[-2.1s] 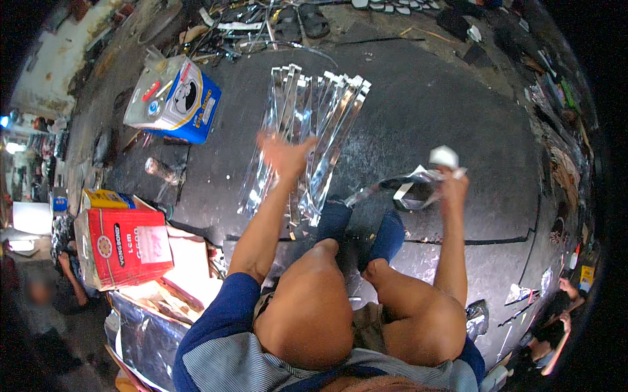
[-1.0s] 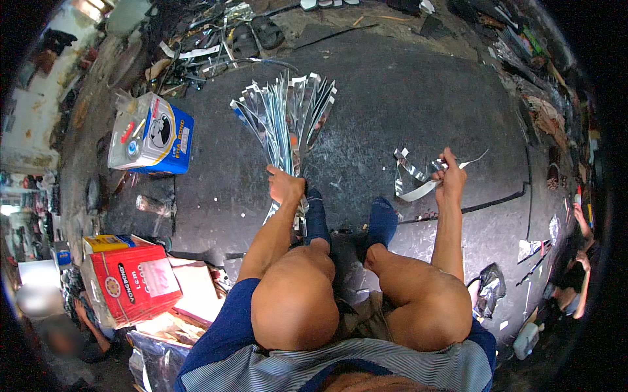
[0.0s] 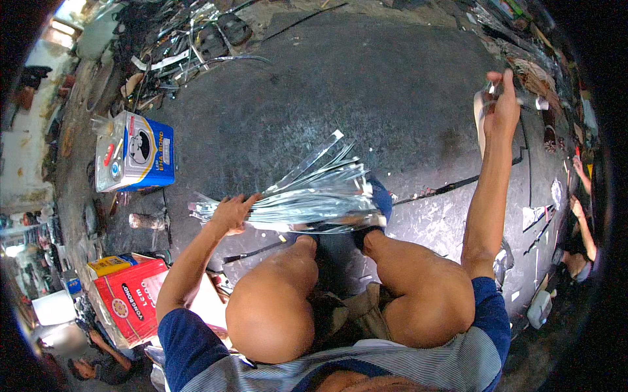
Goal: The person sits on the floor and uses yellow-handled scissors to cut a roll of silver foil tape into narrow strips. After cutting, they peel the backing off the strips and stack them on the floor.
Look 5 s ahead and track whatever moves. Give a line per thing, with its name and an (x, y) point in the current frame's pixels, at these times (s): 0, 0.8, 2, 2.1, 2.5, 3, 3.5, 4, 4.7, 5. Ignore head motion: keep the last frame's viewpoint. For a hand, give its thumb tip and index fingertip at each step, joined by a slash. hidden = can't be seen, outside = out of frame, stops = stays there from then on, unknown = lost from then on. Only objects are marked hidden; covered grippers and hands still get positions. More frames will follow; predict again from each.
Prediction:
large bundle of silver foil strips: (299, 199) (288, 196) (283, 199) stops
pair of white-backed silver strips: (483, 113) (295, 104) stops
bunch of white-backed silver strips: hidden hidden hidden hidden (355, 170) (367, 143) (425, 130) (364, 148) (337, 148) (369, 151)
bunch of white-backed silver strips: hidden hidden hidden hidden hidden (255, 154) (226, 183) (318, 166) (312, 171) (317, 170)
left hand: (248, 224)/(260, 195) (304, 161)/(300, 158) (340, 174)/(331, 173) (350, 174)/(339, 180) (352, 165)/(345, 181) (203, 168)/(208, 159) (178, 157)/(180, 163) (337, 146)/(335, 156) (317, 144)/(323, 157) (330, 146)/(330, 159)
right hand: (507, 72)/(493, 77) (341, 94)/(347, 101) (362, 165)/(360, 172) (360, 167)/(357, 172) (354, 161)/(352, 169) (427, 137)/(420, 140) (467, 111)/(459, 117) (336, 147)/(339, 152) (338, 138)/(338, 147) (333, 141)/(332, 151)

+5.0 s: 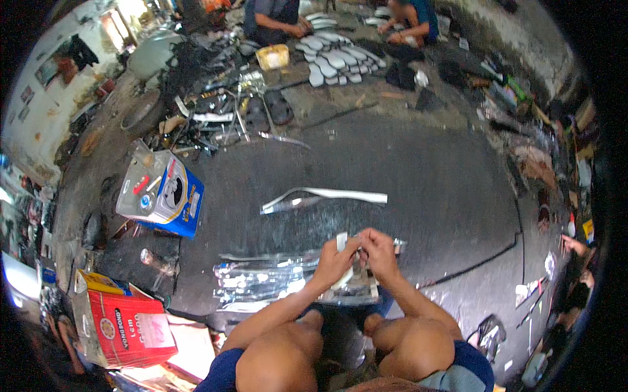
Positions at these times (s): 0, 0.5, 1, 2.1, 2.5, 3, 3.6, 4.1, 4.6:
bunch of white-backed silver strips: (388, 245) (376, 220) (429, 267) (390, 268) (434, 270) (394, 276) (377, 268) (436, 272) (417, 278)
bunch of white-backed silver strips: (342, 257) (309, 225) (241, 243) (294, 248) (223, 255) (281, 251) (290, 253) (215, 267) (249, 244)
left hand: (357, 238)/(354, 249) (300, 219)/(308, 222) (192, 225)/(196, 224) (274, 229)/(275, 231) (173, 234)/(173, 237) (347, 256)/(339, 261) (319, 249)/(320, 249) (169, 249)/(158, 251) (280, 234)/(274, 234)
right hand: (360, 234)/(357, 243) (407, 214)/(398, 217) (438, 223)/(440, 220) (404, 234)/(397, 235) (477, 235)/(468, 239) (377, 244)/(380, 250) (379, 243)/(372, 247) (485, 250)/(480, 245) (418, 235)/(422, 235)

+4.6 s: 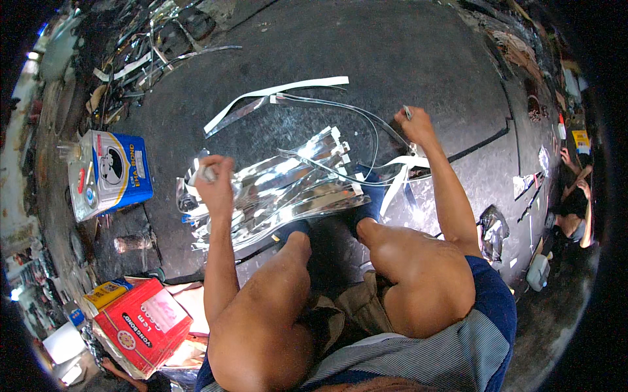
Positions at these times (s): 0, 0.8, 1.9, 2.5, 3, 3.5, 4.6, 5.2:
bunch of white-backed silver strips: (404, 169) (390, 162) (334, 163) (298, 169) (380, 129) (405, 139) (328, 173) (406, 112)
bunch of white-backed silver strips: (196, 186) (219, 187) (279, 163) (271, 147) (213, 179) (208, 173) (271, 132) (205, 162)
left hand: (226, 160)/(220, 163) (284, 143)/(286, 153) (310, 164)/(308, 154) (315, 144)/(311, 146) (163, 167)/(169, 168) (194, 160)/(197, 168) (324, 110)/(316, 136) (125, 175)/(134, 165)
right hand: (395, 118)/(400, 118) (338, 134)/(344, 130) (331, 127)/(327, 135) (320, 137)/(317, 136) (419, 93)/(406, 84) (420, 98)/(417, 93) (324, 100)/(318, 104) (473, 98)/(467, 92)

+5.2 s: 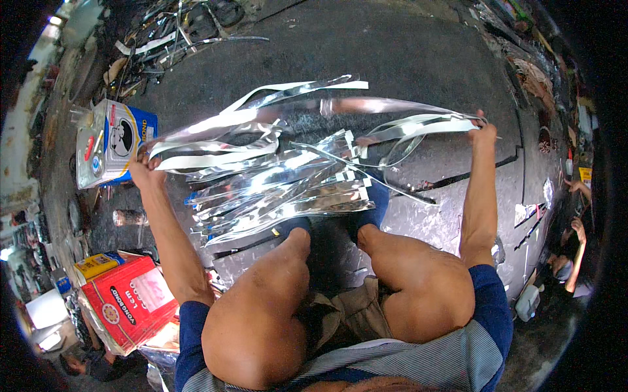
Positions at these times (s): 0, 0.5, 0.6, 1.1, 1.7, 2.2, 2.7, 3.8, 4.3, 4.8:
bunch of white-backed silver strips: (417, 127) (374, 73) (276, 78) (212, 79) (274, 108) stops
bunch of white-backed silver strips: (216, 149) (263, 81) (258, 91) hidden hidden hidden hidden hidden hidden hidden
small bunch of silver strips: hidden hidden hidden (347, 179) (308, 139) (317, 139) (315, 140) (404, 129) (334, 105) (324, 110)
left hand: (135, 150)/(146, 142) (232, 43)/(248, 49) (220, 0)/(243, 4) (277, 134)/(276, 129) (293, 142)/(293, 128) (300, 141)/(298, 143) (309, 141)/(312, 146) (258, 106)/(269, 110) (297, 107)/(290, 105) (306, 118)/(292, 105)
right hand: (484, 121)/(478, 115) (307, 25)/(339, 11) (221, 31)/(251, 19) outside (318, 133)/(312, 140) (300, 154)/(324, 140) (324, 141)/(325, 145) (369, 99)/(372, 75) (327, 108)/(333, 108) (315, 117)/(322, 116)

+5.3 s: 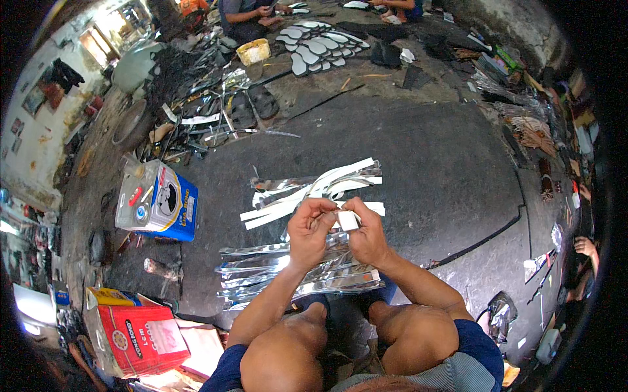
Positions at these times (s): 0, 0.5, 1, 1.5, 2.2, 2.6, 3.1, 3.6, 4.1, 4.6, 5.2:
small bunch of silver strips: (343, 218) (333, 203) (433, 217) (308, 162) (325, 181) hidden hidden hidden hidden hidden hidden
bunch of white-backed silver strips: hidden hidden hidden hidden hidden (355, 241) (345, 220) (435, 251) (428, 260) (373, 249) (391, 266)
bunch of white-backed silver strips: hidden hidden hidden hidden hidden hidden hidden (232, 253) (334, 262) (324, 244) (241, 272)
left hand: (333, 214)/(333, 206) (235, 217)/(231, 211) (200, 228)/(200, 224) (253, 223)/(239, 223) (325, 251)/(323, 246) (351, 244)/(340, 248) (279, 226)/(287, 226) (233, 230)/(227, 231) (350, 267)/(345, 267) (335, 240)/(332, 247) (215, 228)/(228, 230)
right hand: (342, 216)/(346, 217) (422, 185)/(420, 186) (467, 176)/(469, 169) (289, 105)/(282, 120) (366, 231)/(366, 226) (359, 234)/(358, 238) (400, 212)/(392, 213) (400, 224)/(403, 220) (366, 252)/(367, 249) (373, 226)/(368, 232) (388, 233)/(391, 225)

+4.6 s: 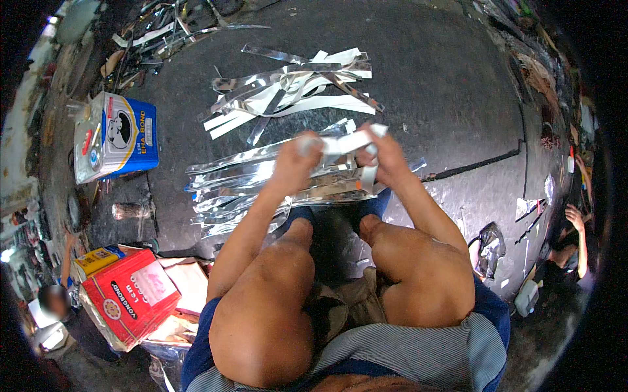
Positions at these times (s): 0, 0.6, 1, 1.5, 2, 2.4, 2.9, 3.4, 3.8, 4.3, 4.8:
bunch of white-backed silver strips: (368, 155) (385, 175) (379, 168) (366, 160) (431, 144) (422, 149) (408, 140) (371, 147) (359, 138) (421, 145) (417, 156)
bunch of white-backed silver strips: (309, 147) (213, 191) (273, 185) (291, 178) (215, 164) (229, 170) (257, 147) (275, 133) (279, 135) (224, 159) (225, 149)
left hand: (322, 143)/(319, 151) (177, 144)/(193, 143) (334, 161)/(323, 160) (354, 156)/(350, 159) (140, 176)/(140, 168) (235, 135)/(224, 136) (314, 143)/(311, 148) (310, 117)/(312, 129) (330, 123)/(320, 139) (166, 156)/(172, 149) (268, 137)/(258, 135)
right hand: (368, 127)/(362, 134) (383, 137)/(386, 128) (359, 147)/(363, 143) (348, 146)/(348, 155) (480, 141)/(473, 133) (407, 126)/(413, 124) (345, 120)/(352, 112) (331, 128)/(333, 129) (336, 115)/(334, 121) (475, 129)/(467, 122) (381, 175)/(386, 162)

